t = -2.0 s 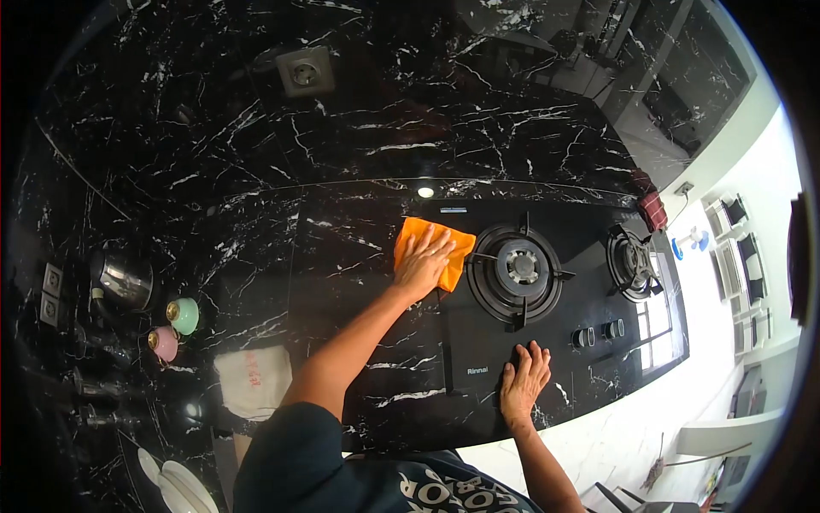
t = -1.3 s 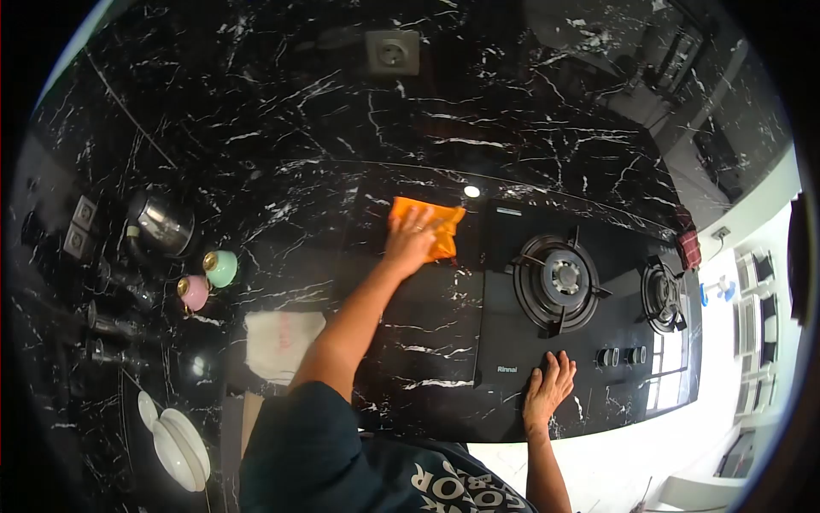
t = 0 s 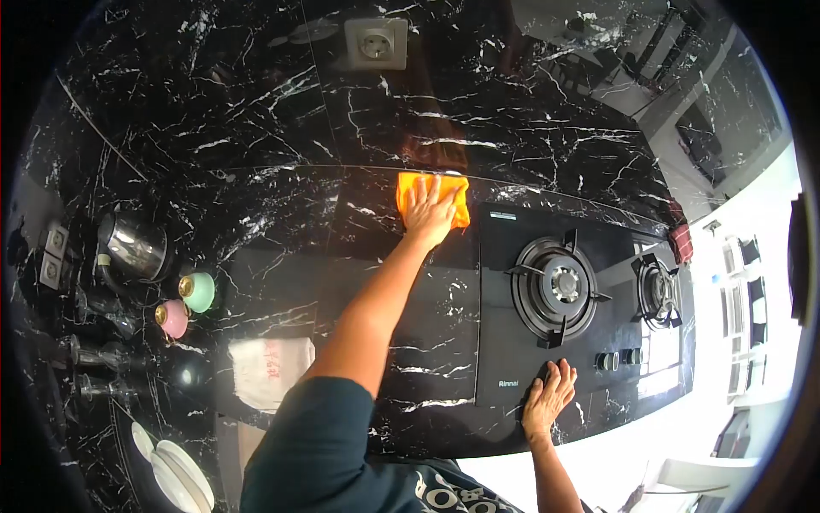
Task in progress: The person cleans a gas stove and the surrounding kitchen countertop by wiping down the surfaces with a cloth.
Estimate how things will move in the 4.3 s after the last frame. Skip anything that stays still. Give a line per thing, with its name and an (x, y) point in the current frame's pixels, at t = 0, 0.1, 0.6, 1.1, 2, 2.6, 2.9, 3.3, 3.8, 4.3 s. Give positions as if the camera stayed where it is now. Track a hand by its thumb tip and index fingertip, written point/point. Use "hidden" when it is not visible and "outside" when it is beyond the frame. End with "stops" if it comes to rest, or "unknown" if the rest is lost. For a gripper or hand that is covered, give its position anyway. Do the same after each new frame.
orange cloth: (433, 200) (436, 199) (408, 368) (357, 302) (402, 362) (578, 420) (571, 391) (580, 385) (413, 405) (343, 352)
white cloth with red print: (270, 372) (270, 372) (270, 372) (270, 372) (270, 372) (270, 372) (270, 372) (270, 372) (264, 372) (149, 389)
left hand: (454, 207)/(456, 184) (458, 208)/(460, 186) (418, 391)/(435, 367) (379, 311)/(378, 283) (316, 413)/(277, 403) (310, 401)/(274, 396) (308, 400)/(274, 394) (308, 400)/(271, 396) (273, 395)/(261, 385) (163, 405)/(157, 400)
right hand: (540, 381)/(553, 364) (539, 381)/(552, 364) (541, 381)/(554, 363) (540, 381)/(553, 363) (375, 388)/(368, 357) (570, 432)/(571, 420) (554, 395)/(562, 379) (558, 400)/(565, 379) (399, 429)/(384, 409) (324, 373)/(311, 349)

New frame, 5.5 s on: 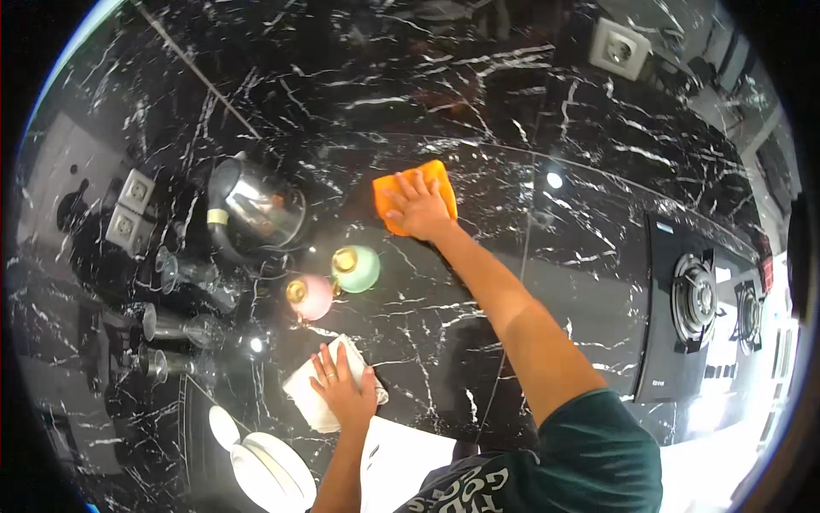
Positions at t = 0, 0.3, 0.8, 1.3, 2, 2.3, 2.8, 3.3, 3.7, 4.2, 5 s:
orange cloth: (415, 198) (565, 187) (532, 375) (425, 274) (552, 365) (602, 409) (629, 303) (632, 211) (568, 203) (628, 219) (582, 347)
left hand: (369, 370)/(340, 347) (368, 371)/(340, 348) (363, 372)/(339, 349) (363, 373)/(337, 350) (354, 369)/(341, 346) (378, 372)/(360, 350) (540, 338)/(531, 305) (544, 335)/(533, 301) (546, 334)/(534, 300) (546, 335)/(534, 301) (407, 376)/(413, 359)
right hand: (393, 214)/(390, 188) (539, 187)/(545, 167) (505, 390)/(509, 355) (397, 296)/(397, 261) (524, 375)/(535, 344) (580, 411)/(597, 386) unknown

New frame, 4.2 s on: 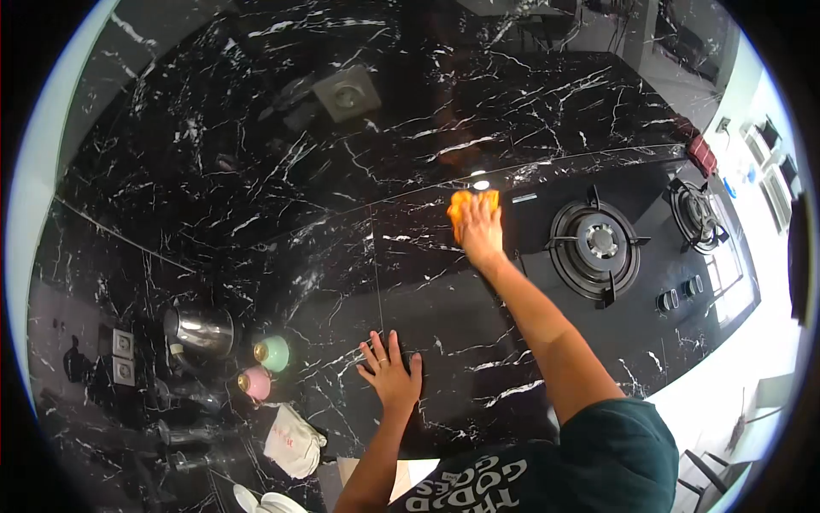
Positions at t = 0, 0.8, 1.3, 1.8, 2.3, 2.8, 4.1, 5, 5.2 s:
orange cloth: (474, 214) (439, 359) (465, 224) (411, 227) (484, 268) (593, 363) (679, 337) (731, 247) (737, 268)
left hand: (415, 357)/(391, 334) (309, 419)/(307, 406) (372, 375)/(354, 350) (373, 375)/(357, 350) (370, 375)/(356, 350) (370, 376)/(355, 351) (568, 376)/(566, 342) (576, 341)/(557, 329) (575, 339)/(554, 328)
right hand: (460, 225)/(466, 202) (437, 362)/(449, 335) (436, 233)/(452, 208) (391, 247)/(393, 218) (463, 284)/(477, 254) (574, 378)/(590, 357) (669, 345)/(682, 326) (724, 254)/(728, 239) (731, 277)/(734, 258)

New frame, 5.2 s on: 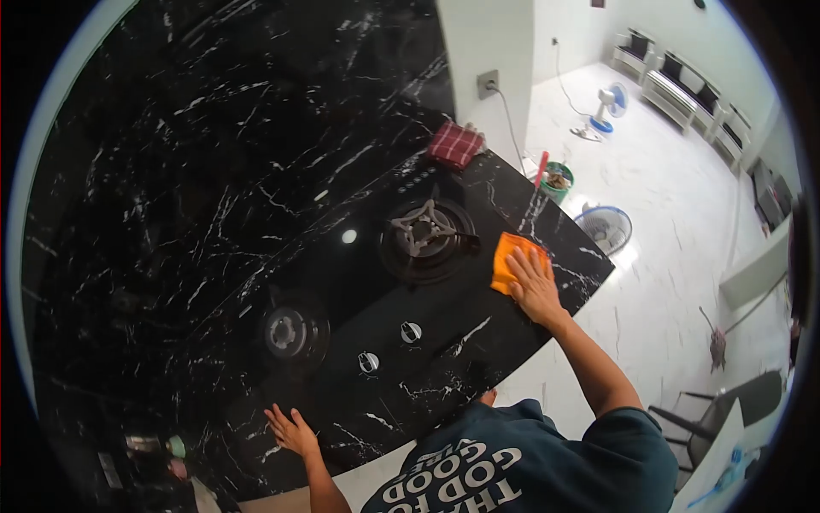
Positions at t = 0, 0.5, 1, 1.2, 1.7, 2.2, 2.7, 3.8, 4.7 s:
orange cloth: (520, 264) (474, 192) (500, 218) (503, 268) (354, 299) (322, 260) (315, 257) (251, 319) (280, 413)
left hand: (293, 411)/(273, 406) (293, 410)/(272, 404) (293, 409)/(272, 403) (293, 408)/(272, 403) (292, 408)/(270, 404) (292, 408)/(269, 403) (292, 409)/(270, 403) (283, 427)/(262, 412) (246, 437)/(232, 425)
right hand: (510, 282)/(509, 255) (463, 202)/(457, 184) (495, 238)/(489, 217) (503, 273)/(502, 265) (360, 317)/(343, 292) (325, 278)/(315, 256) (317, 271)/(309, 250) (255, 321)/(256, 315) (291, 420)/(278, 413)

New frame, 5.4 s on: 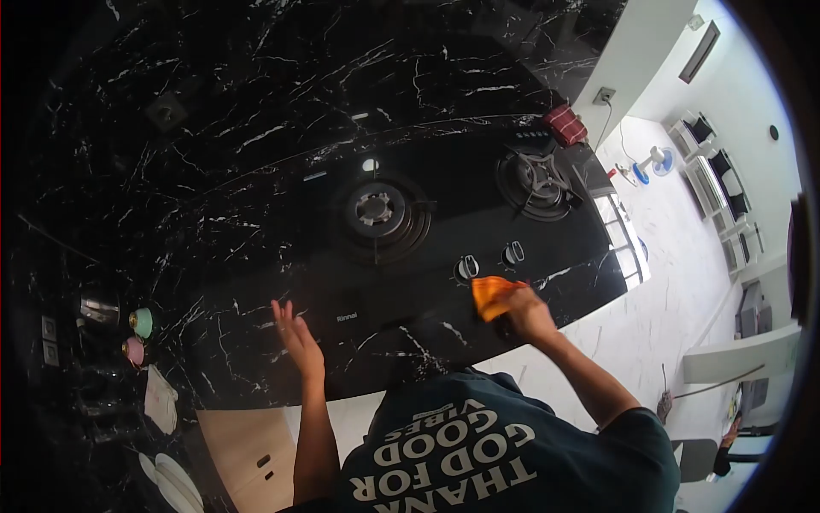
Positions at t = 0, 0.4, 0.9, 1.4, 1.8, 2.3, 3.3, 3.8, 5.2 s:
orange cloth: (497, 298) (469, 219) (460, 170) (447, 141) (469, 203) (595, 228) (561, 145) (593, 199) (345, 314)
left hand: (299, 318)/(290, 302) (374, 309)/(345, 294) (374, 309)/(346, 292) (374, 307)/(347, 291) (372, 308)/(348, 293) (370, 309)/(346, 294) (370, 309)/(346, 293) (370, 309)/(346, 293) (329, 406)/(324, 382)
right hand: (509, 306)/(502, 294) (472, 237)/(460, 217) (456, 188)/(455, 161) (439, 156)/(442, 136) (480, 220)/(469, 209) (591, 248)/(590, 229) (560, 155)/(557, 142) (588, 217)/(589, 201) (332, 336)/(330, 296)

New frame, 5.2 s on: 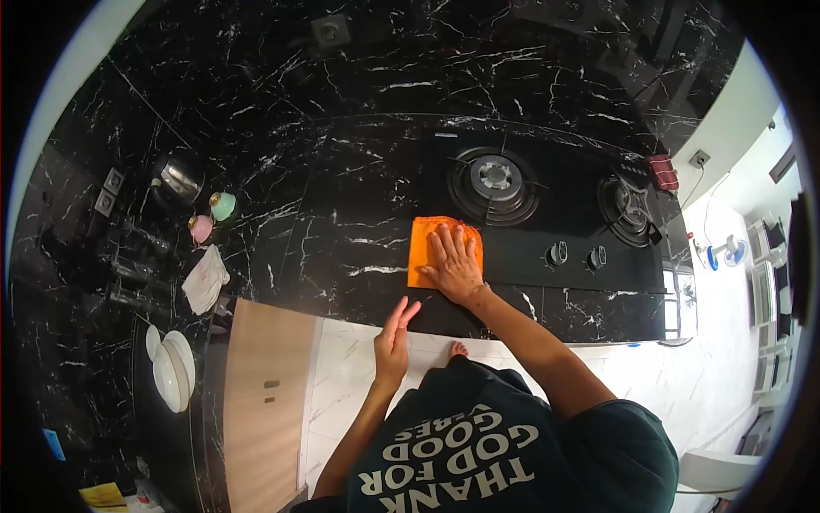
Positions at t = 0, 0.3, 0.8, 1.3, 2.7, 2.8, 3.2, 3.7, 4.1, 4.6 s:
orange cloth: (443, 253) (424, 213) (393, 245) (317, 192) (397, 175) (396, 174) (387, 278) (365, 262) (312, 211) (281, 266)
left hand: (401, 323)/(406, 299) (404, 294)/(412, 267) (414, 268)/(404, 234) (335, 208)/(329, 184) (397, 195)/(407, 173) (401, 195)/(410, 173) (386, 310)/(402, 280) (275, 277)/(263, 259) (271, 283)/(256, 264) (231, 283)/(205, 267)
right hand: (423, 268)/(436, 232) (405, 225)/(418, 194) (417, 251)/(417, 223) (451, 256)/(463, 236) (448, 257)/(465, 240) (448, 258)/(464, 240) (449, 259)/(464, 239) (343, 288)/(351, 253) (296, 240)/(296, 210) (273, 299)/(265, 272)

